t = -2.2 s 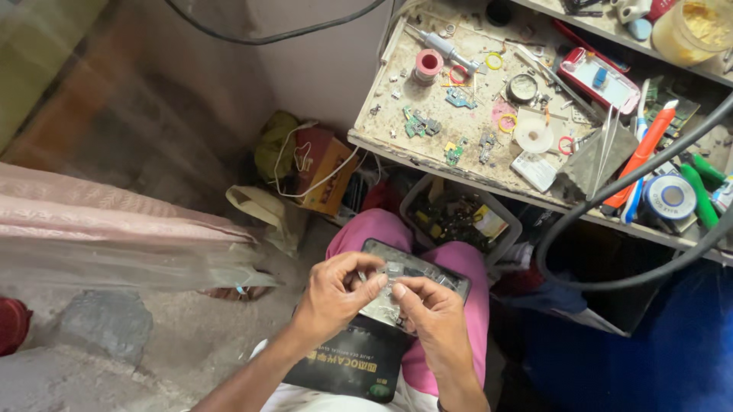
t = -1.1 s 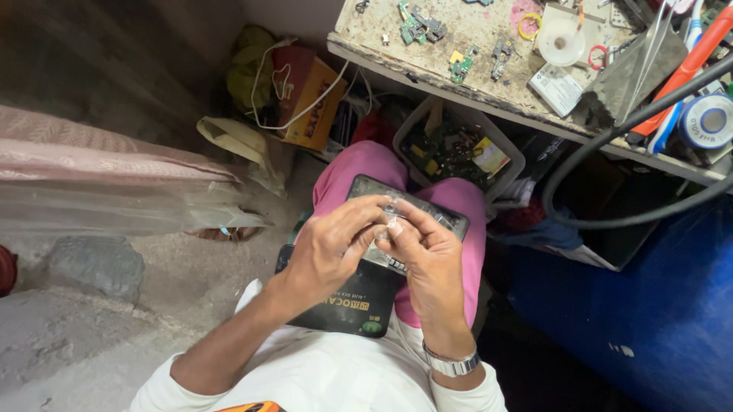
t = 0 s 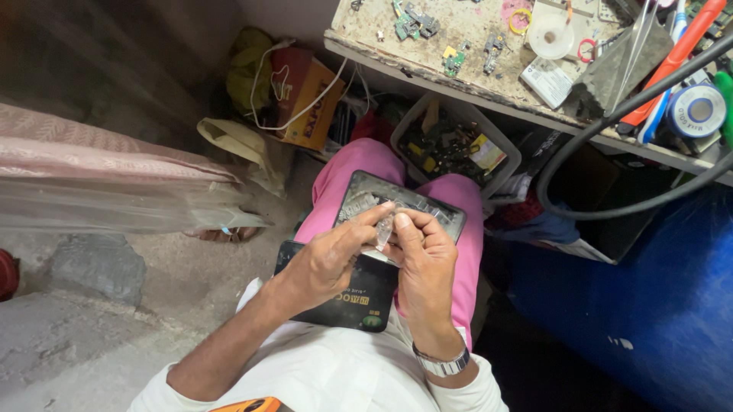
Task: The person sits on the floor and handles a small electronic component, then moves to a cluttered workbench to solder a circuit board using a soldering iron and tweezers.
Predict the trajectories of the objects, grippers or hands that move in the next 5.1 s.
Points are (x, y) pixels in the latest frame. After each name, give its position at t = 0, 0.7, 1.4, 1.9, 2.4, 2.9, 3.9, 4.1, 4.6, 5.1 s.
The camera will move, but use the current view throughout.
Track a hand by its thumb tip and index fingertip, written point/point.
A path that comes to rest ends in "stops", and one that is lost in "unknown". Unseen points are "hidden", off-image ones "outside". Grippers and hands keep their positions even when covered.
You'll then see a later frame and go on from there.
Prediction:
black tin lid with gold lettering: (337, 291) (337, 291) (337, 291) (337, 291) (337, 291) (337, 291) (316, 276) (316, 277) (334, 268) (375, 228)
small clear plastic packet: (384, 229) (382, 217) (342, 178) (349, 196) (349, 196) (349, 196) (349, 196) (349, 196) (349, 196) hidden
tiny metal electronic component: hidden (384, 212) (387, 225) (392, 225) (392, 224) hidden hidden hidden hidden hidden
left hand: (354, 249)/(375, 234) (375, 228)/(374, 212) (327, 192)/(327, 181) (341, 228)/(344, 214) (353, 223)/(354, 204) (321, 220)/(322, 204) (291, 245)/(285, 212) (291, 257)/(296, 241) (289, 236)/(305, 217) (350, 183)/(339, 157)
right hand: (406, 219)/(396, 214) (398, 220)/(397, 211) (407, 231)/(389, 196) (396, 235)/(391, 197) (401, 228)/(391, 199) (454, 165)/(454, 151) (464, 181)/(464, 167) (433, 239)/(436, 225) (405, 289)/(410, 259) (430, 245)/(443, 228)

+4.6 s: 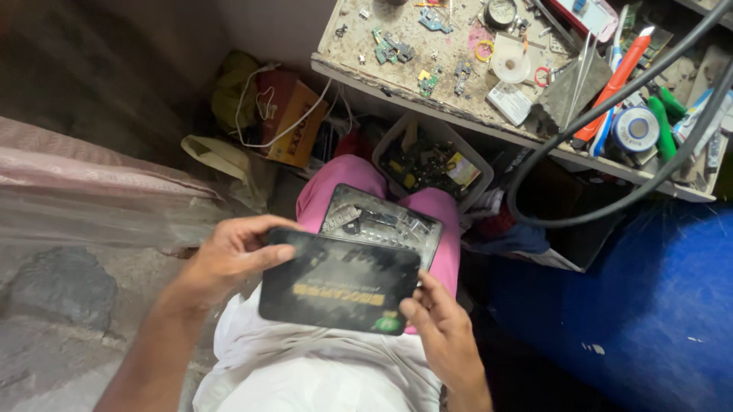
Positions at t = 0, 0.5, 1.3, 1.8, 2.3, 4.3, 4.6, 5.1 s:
black tin lid with gold lettering: (339, 283) (378, 241) (388, 244) (384, 244) (385, 238) hidden hidden hidden
metal tin base holding small parts: (381, 229) (379, 243) (388, 246) (384, 247) (385, 240) hidden hidden hidden
left hand: (291, 253)/(306, 234) (349, 200)/(337, 174) (366, 194)/(368, 183) (373, 197)/(370, 192) (384, 190)/(379, 185) unknown
right hand: (406, 303)/(408, 273) (427, 258)/(439, 241) (435, 251)/(446, 236) (446, 231)/(450, 221) (445, 219)/(449, 212) unknown

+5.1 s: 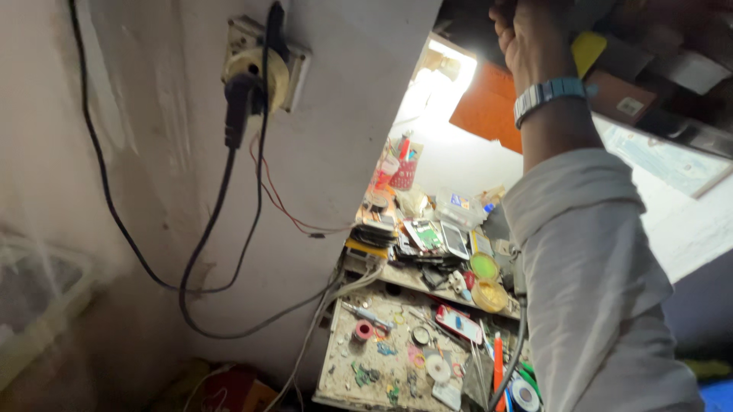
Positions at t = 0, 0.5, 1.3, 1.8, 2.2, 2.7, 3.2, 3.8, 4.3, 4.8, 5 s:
metal tweezers: (504, 378) (504, 378) (504, 378) (504, 378) (504, 378) (504, 378) (499, 369) (485, 360) (471, 356) stops
right hand: outside (584, 197)/(573, 229) outside outside outside outside (526, 381)/(536, 385) (508, 364)/(510, 360) (482, 353)/(483, 347) (481, 350)/(482, 345) (491, 358)/(492, 354)

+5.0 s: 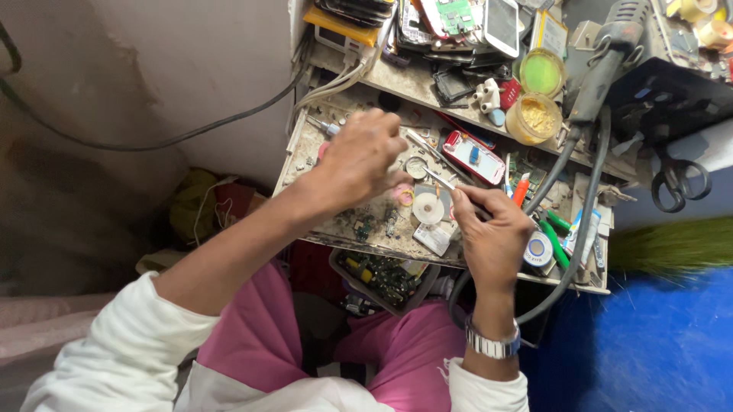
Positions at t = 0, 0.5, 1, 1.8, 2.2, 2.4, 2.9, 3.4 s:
metal tweezers: (454, 190) (401, 234) (394, 238) (396, 241) (404, 238) (365, 238) (425, 232) (447, 195)
left hand: (409, 181)/(395, 155) (354, 217)/(356, 205) (354, 217)/(359, 200) (353, 216)/(358, 199) (358, 241)/(358, 218) (357, 267)/(362, 248) (375, 257)/(379, 238) (404, 169)/(435, 142)
right hand: (456, 191)/(460, 188) (401, 238)/(406, 229) (392, 240)/(399, 229) (394, 242)/(400, 231) (400, 251)/(410, 238) (361, 271)/(365, 260) (423, 268)/(422, 253) (454, 219)/(452, 203)

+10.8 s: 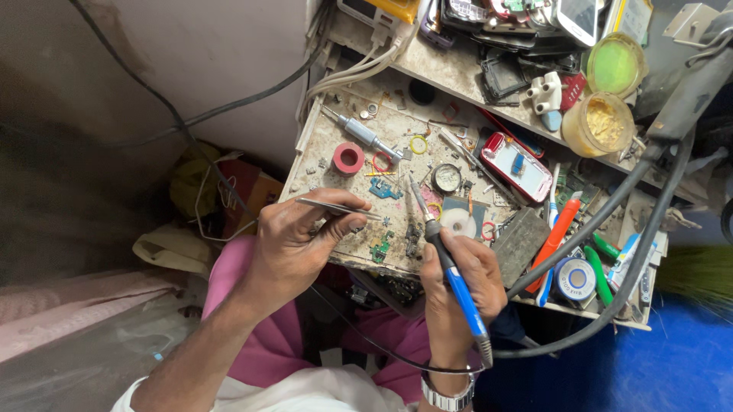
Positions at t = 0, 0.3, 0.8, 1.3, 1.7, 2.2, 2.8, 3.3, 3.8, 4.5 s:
blue-handled soldering iron: (447, 263) (470, 301) (446, 308) (443, 307) (441, 306) (442, 306) (441, 306) (441, 308) (456, 314) (441, 314)
right hand: (431, 248)/(448, 230) (451, 286)/(467, 271) (428, 293)/(440, 280) (424, 293)/(437, 280) (421, 293)/(435, 280) (423, 291)/(436, 278) (422, 291)/(436, 280) (423, 293)/(438, 280) (441, 296)/(453, 285) (421, 291)/(435, 283)

